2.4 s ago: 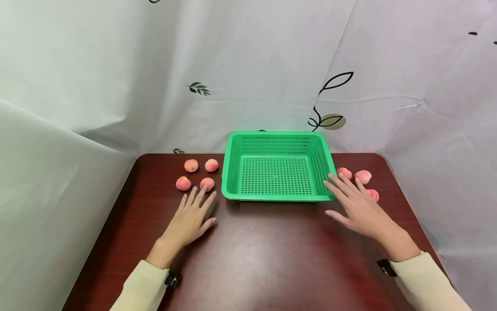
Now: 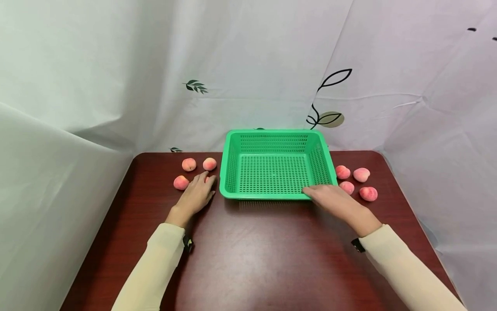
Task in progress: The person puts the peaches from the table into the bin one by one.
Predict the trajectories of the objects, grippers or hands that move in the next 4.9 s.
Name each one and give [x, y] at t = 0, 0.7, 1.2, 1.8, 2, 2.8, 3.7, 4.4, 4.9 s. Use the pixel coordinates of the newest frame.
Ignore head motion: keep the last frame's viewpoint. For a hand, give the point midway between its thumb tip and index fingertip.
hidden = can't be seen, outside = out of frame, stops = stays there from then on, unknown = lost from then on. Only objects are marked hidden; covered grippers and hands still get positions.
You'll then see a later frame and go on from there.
left hand: [209, 185] [209, 185] [205, 185] [206, 173] [205, 170] [220, 158] [236, 145] [247, 145] [251, 145]

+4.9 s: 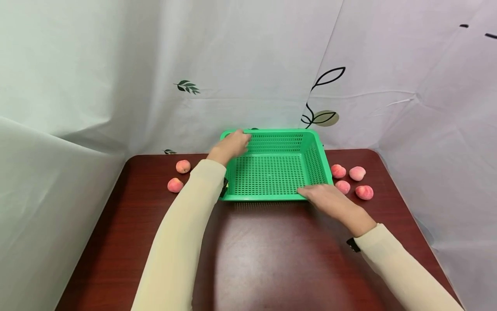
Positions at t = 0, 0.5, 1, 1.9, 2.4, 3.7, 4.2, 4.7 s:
left hand: [245, 146] [247, 151] [246, 156] [249, 159] [248, 162] [254, 150] [237, 149] [210, 155]

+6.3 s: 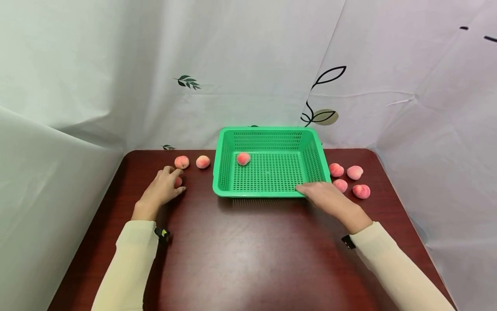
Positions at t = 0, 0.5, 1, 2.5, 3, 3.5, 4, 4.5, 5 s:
pink peach: [178, 181] hidden hidden [198, 156] [211, 147] [223, 139] [233, 134] [242, 137] [248, 137]
left hand: [177, 181] [178, 184] [176, 185] [197, 166] [211, 155] [223, 147] [233, 141] [242, 135] [247, 136]

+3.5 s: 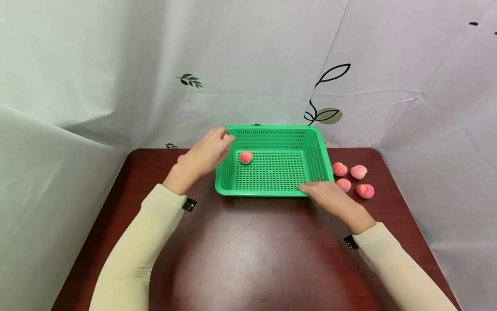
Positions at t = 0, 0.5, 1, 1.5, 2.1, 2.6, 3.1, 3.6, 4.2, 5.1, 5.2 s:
pink peach: [225, 137] [235, 133] [244, 135] [250, 135] [256, 137] [267, 137] hidden hidden hidden [263, 156] [263, 156]
left hand: [225, 146] [236, 140] [244, 134] [249, 135] [256, 139] [266, 140] [265, 152] [265, 156] [264, 160] [267, 146] [267, 145]

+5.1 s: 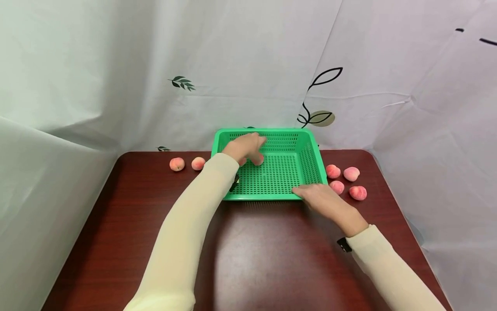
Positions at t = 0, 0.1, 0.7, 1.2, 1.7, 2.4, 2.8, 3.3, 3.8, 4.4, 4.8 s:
left hand: [261, 149] [260, 148] [248, 142] [235, 141] [221, 144] [197, 151] [201, 158] [205, 161] [203, 164] stops

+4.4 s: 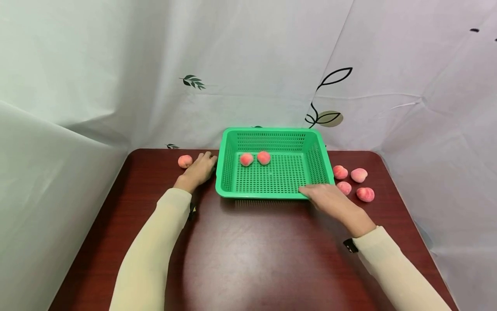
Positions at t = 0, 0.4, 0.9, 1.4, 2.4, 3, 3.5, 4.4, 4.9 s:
pink peach: hidden hidden hidden hidden [233, 145] [246, 145] [255, 146] [271, 141] [276, 143]
left hand: [210, 165] [209, 164] [202, 163] [202, 158] [234, 152] [247, 148] [256, 150] [269, 149] [276, 150]

